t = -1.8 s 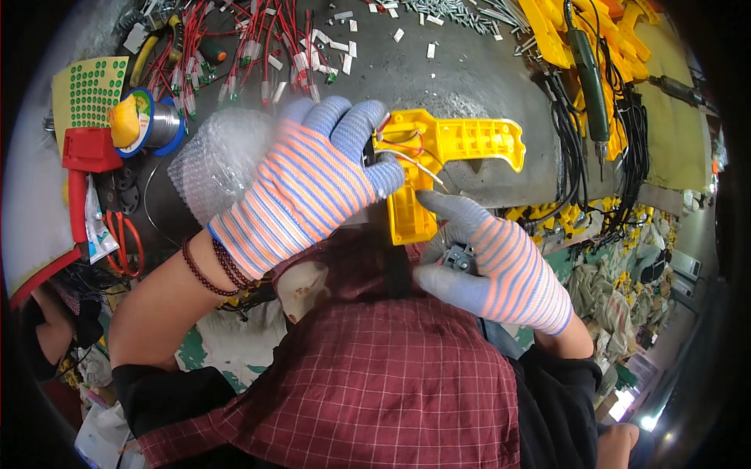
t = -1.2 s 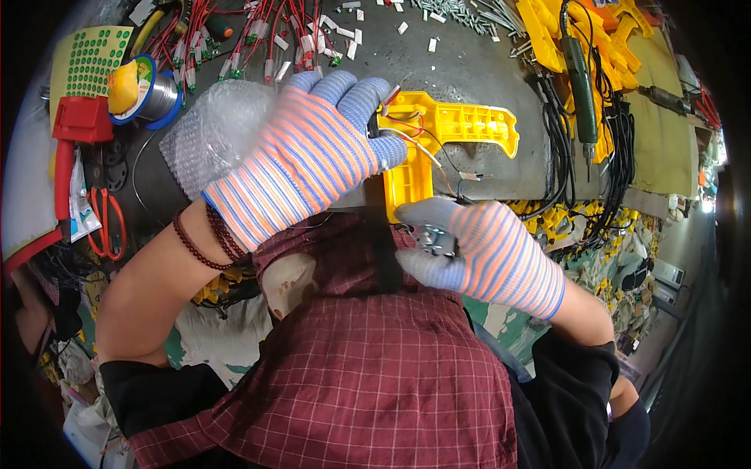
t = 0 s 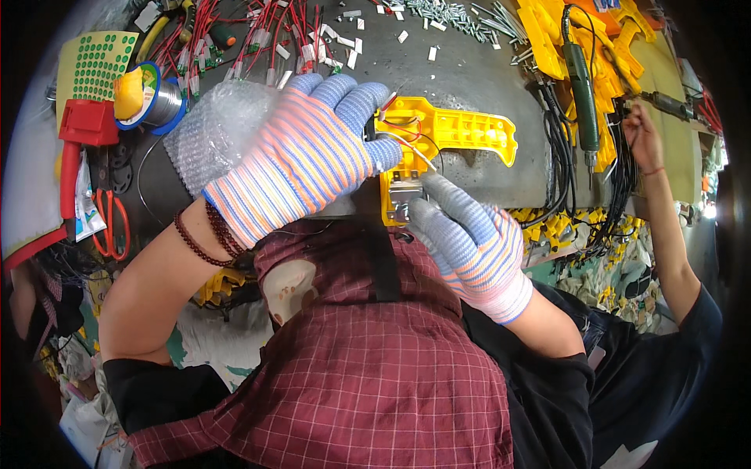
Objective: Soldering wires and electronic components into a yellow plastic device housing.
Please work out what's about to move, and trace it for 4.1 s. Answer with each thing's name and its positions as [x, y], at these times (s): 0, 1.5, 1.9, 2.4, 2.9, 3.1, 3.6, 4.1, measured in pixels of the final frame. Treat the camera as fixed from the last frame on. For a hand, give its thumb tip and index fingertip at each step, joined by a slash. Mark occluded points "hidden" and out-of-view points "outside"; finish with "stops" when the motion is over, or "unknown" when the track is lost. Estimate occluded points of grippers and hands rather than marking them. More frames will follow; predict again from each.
yellow plastic lamp housing: [427, 134] [412, 132] [420, 126] stops
small metal switch module: [404, 202] [407, 193] [407, 193] [407, 193] [407, 193] [408, 194] [413, 195] [409, 184]
black power cord with leads: [437, 172] [448, 191] [465, 161] [456, 128] [435, 170] [430, 166] [430, 178] [430, 171]
left hand: [360, 152]/[376, 131] [346, 173]/[372, 142] [456, 127]/[464, 92] [445, 87]/[432, 81] [380, 86]/[355, 44] [397, 225]/[401, 188] [393, 222]/[413, 215] [394, 215]/[407, 203]
right hand: [427, 232]/[414, 200] [451, 206]/[464, 190] [464, 177]/[475, 166] [444, 152]/[448, 124] [436, 183]/[439, 172] [434, 184]/[432, 169] [436, 181]/[422, 166] [437, 186]/[430, 153]

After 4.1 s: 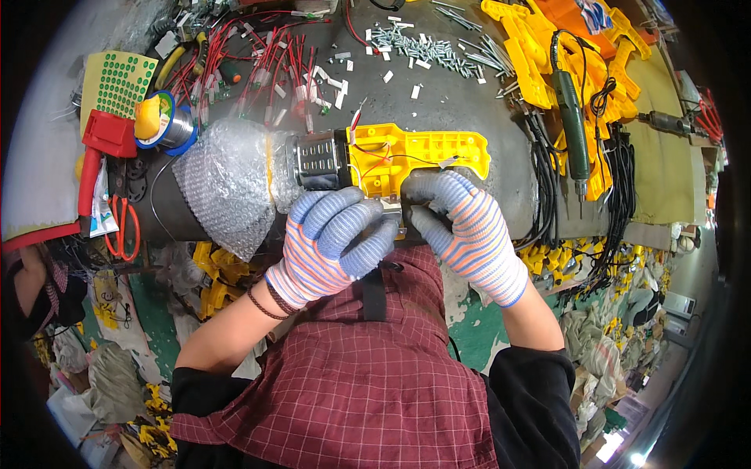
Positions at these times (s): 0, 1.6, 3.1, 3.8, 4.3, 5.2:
black power cord with leads: [411, 202] [448, 219] stops
soldering iron: hidden outside [504, 145] [507, 148] stops
thin solder wire strand: [154, 209] [200, 229] [200, 242] [201, 239] [155, 189] [155, 189]
left hand: [378, 242]/[387, 230] [304, 210]/[299, 190] [326, 214]/[340, 201] [342, 217]/[354, 201] [314, 242]/[314, 217] [364, 185]/[372, 170]
right hand: [417, 216]/[410, 184] outside [549, 117]/[539, 111] [551, 121]/[541, 115] [552, 123]/[543, 114] [554, 132]/[548, 121]

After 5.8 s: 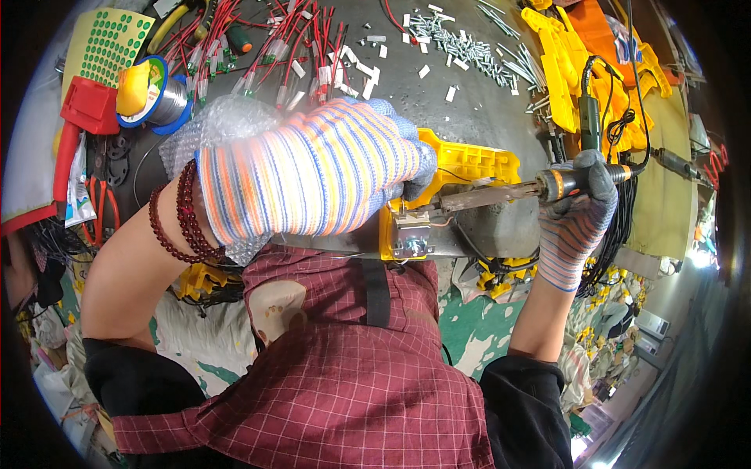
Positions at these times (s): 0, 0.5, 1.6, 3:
right hand: [599, 171]/[588, 158] [582, 170]/[577, 160] [589, 166]/[580, 155] [599, 179]/[592, 170]

